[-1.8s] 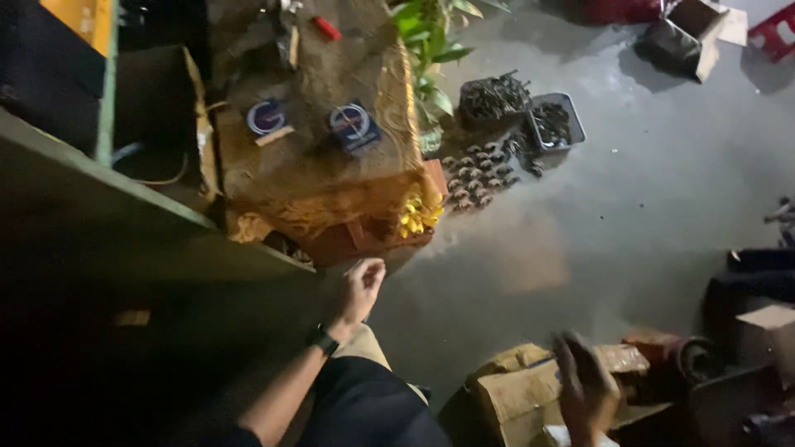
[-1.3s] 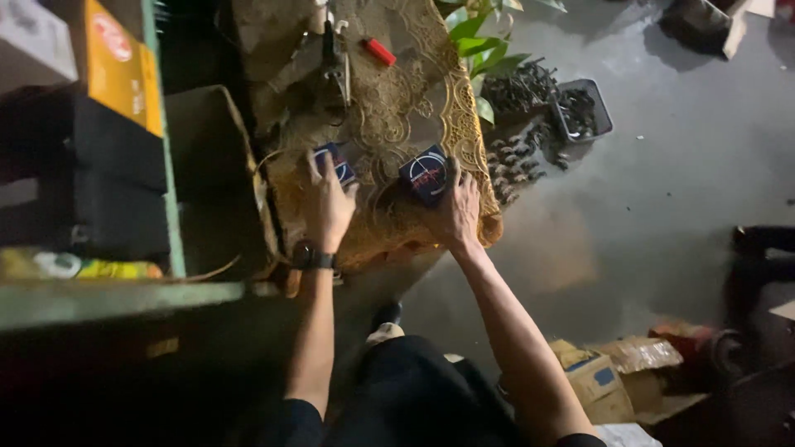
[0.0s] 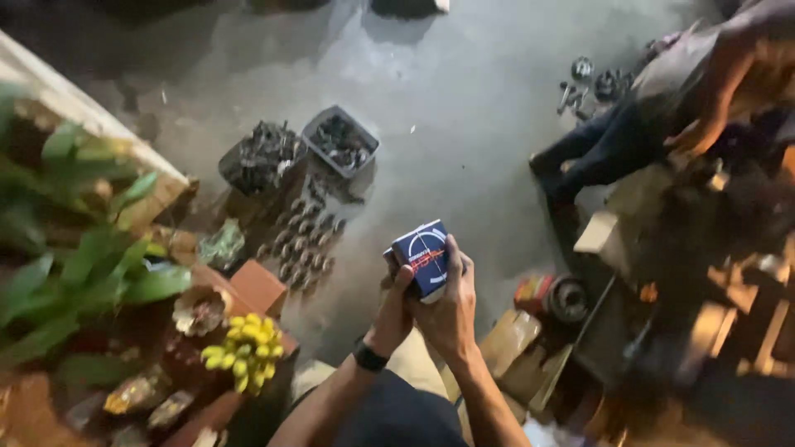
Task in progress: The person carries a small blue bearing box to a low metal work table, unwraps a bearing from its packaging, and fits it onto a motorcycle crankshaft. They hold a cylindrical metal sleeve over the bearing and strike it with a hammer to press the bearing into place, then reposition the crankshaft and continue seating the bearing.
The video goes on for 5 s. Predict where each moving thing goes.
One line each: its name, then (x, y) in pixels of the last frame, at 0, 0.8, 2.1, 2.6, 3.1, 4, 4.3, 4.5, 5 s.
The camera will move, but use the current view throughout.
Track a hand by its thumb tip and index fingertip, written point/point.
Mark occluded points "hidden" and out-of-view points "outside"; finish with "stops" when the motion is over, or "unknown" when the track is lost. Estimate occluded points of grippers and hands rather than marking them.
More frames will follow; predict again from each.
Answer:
banded stack of blue bearing boxes: (424, 257) outside outside outside outside outside outside outside outside
single blue bearing box: (395, 258) outside outside outside outside outside hidden hidden hidden
left hand: (398, 273)/(416, 255) outside outside outside outside outside outside outside outside
right hand: (404, 288)/(450, 240) outside outside outside outside outside outside outside outside

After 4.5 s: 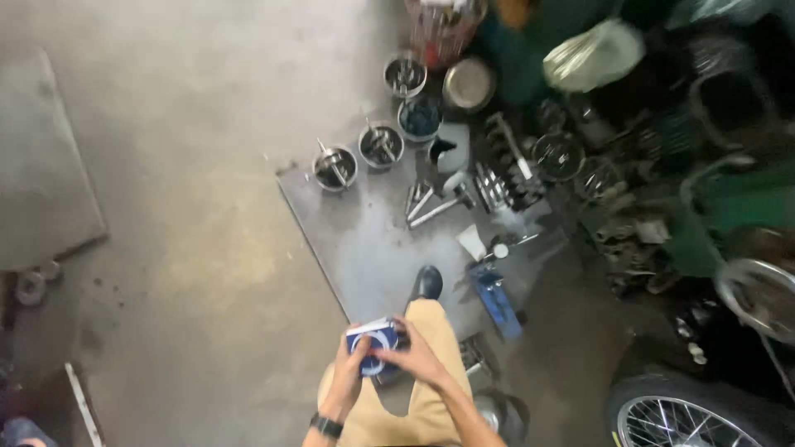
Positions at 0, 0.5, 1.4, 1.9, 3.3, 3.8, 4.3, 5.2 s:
banded stack of blue bearing boxes: (371, 349) (378, 225) (374, 191) (346, 218) (340, 210) stops
single blue bearing box: hidden hidden hidden (377, 192) (358, 204) (357, 202) (347, 204) (355, 205)
left hand: (364, 333)/(363, 321) (376, 215)/(378, 220) (354, 220)/(355, 221) (368, 239)/(372, 239) (369, 216)/(350, 193) (367, 209)/(346, 193) (361, 208)/(339, 195) (367, 215)/(350, 196)
right hand: (381, 354)/(394, 316) (380, 221)/(395, 212) (386, 199)/(368, 179) (356, 223)/(341, 204) (356, 202)/(360, 197) (360, 186)/(362, 194) (352, 197)/(358, 198) (359, 214)/(363, 207)

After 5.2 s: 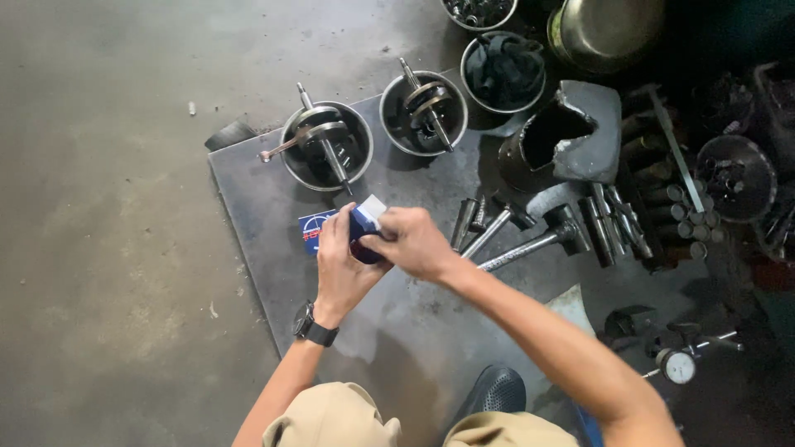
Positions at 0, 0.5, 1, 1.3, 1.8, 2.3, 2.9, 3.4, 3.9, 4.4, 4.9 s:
single blue bearing box: (364, 231) (426, 242) (401, 224) (401, 224) (401, 224) (401, 224) (401, 224) (424, 225) (407, 230) (426, 222) outside
steel ball bearing: hidden (430, 259) (435, 245) (420, 249) (390, 242) (433, 241) (432, 277) (476, 278) (469, 278) (463, 279) (571, 94)
clear plastic wrapper: hidden (428, 263) (432, 241) (417, 245) (389, 241) (433, 233) (416, 230) (476, 249) (421, 215) hidden hidden
left hand: (390, 258)/(354, 207) (403, 262)/(407, 222) (426, 241)/(430, 231) (424, 249)/(428, 233) (377, 215)/(390, 229) (415, 253)/(423, 216) (402, 233)/(403, 229) (419, 258)/(432, 217) (417, 256)/(411, 212) (428, 245)/(443, 210) (413, 257)/(395, 202)
right hand: (369, 253)/(380, 235) (460, 222)/(423, 233) (459, 225)/(445, 219) (434, 237)/(431, 230) (395, 263)/(401, 260) (436, 239)/(429, 230) (436, 254)/(427, 245) (474, 255)/(470, 248) (427, 244)/(428, 232) (448, 258)/(457, 233) (593, 69)/(578, 65)

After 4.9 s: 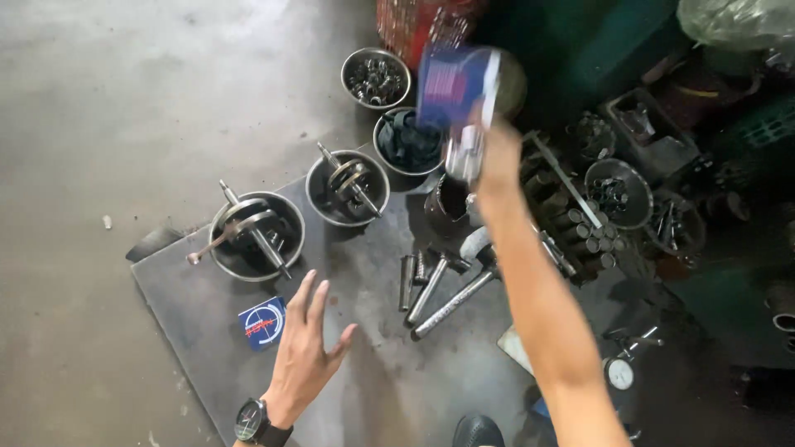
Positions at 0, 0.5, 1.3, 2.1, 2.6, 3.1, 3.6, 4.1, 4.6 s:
steel ball bearing: (463, 154) (331, 280) (142, 354) (136, 429) (218, 383) (234, 369) (223, 358) (304, 360) (471, 373)
crankshaft with connecting rod: (251, 223) (251, 223) (252, 218) (247, 218) (376, 312) (415, 346) (367, 362) (381, 357) (497, 365)
left hand: (355, 329)/(326, 281) (339, 302)/(327, 273) (131, 371)/(146, 349) outside/(151, 418) (179, 415)/(222, 381) (205, 402)/(232, 372) (204, 386)/(231, 330) (308, 394)/(295, 308) (481, 409)/(449, 305)
right hand: (475, 133)/(463, 130) (311, 250)/(302, 239) (200, 256)/(194, 250) (232, 212)/(231, 209) (384, 272)/(376, 280) (445, 318)/(433, 316) (388, 343)/(381, 332) (434, 330)/(412, 319) (615, 332)/(571, 322)

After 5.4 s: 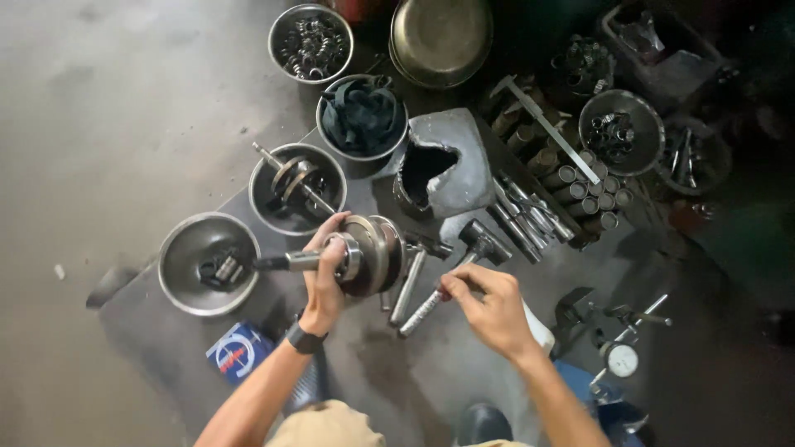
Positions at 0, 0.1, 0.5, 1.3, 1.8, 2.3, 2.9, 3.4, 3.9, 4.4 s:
steel ball bearing: (347, 258) (338, 247) (328, 228) (341, 189) (374, 188) (389, 180) (415, 156) (437, 139) stops
crankshaft with connecting rod: (370, 255) (366, 245) (362, 233) (363, 192) (392, 194) (396, 187) (414, 164) (428, 147) (423, 152) (427, 154)
left hand: (334, 243)/(348, 217) (333, 234)/(341, 207) (329, 219)/(332, 191) (337, 187)/(347, 181) (364, 181)/(376, 178) (369, 171)/(383, 174) (396, 152)/(392, 161) (406, 145)/(416, 134) (421, 146)/(426, 130) (416, 152)/(432, 121)
right hand: (453, 280)/(448, 282) (433, 272)/(433, 268) (372, 268)/(380, 243) (412, 189)/(416, 183) (496, 176)/(484, 181) (494, 180)/(485, 183) (410, 142)/(425, 126) (438, 148)/(461, 128) (478, 181)/(482, 173) (528, 140)/(540, 135)

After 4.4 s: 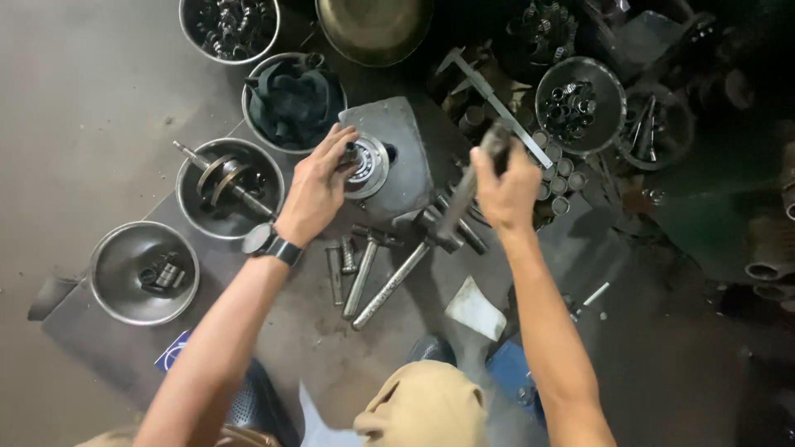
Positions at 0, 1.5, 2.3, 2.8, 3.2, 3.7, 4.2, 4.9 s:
cylindrical metal sleeve: (477, 176) (365, 117) (360, 121) (373, 124) (372, 123) (368, 126) (367, 118) (368, 132)
smaller steel hammer: (361, 271) (361, 271) (362, 271) (422, 304) (677, 273) (569, 172) (381, 88) (622, 204)
left hand: (343, 173)/(358, 138) (384, 140)/(377, 120) (388, 138)/(368, 148) (393, 138)/(380, 141) (385, 139)/(372, 137) (382, 138)/(370, 135) (381, 132)/(374, 130) (380, 144)/(368, 138)
right hand: (473, 154)/(488, 147) (329, 140)/(358, 103) (368, 256)/(381, 253) (406, 293)/(412, 283) (672, 198)/(674, 199) (615, 130)/(625, 109) (428, 152)/(451, 117) (668, 84)/(673, 77)

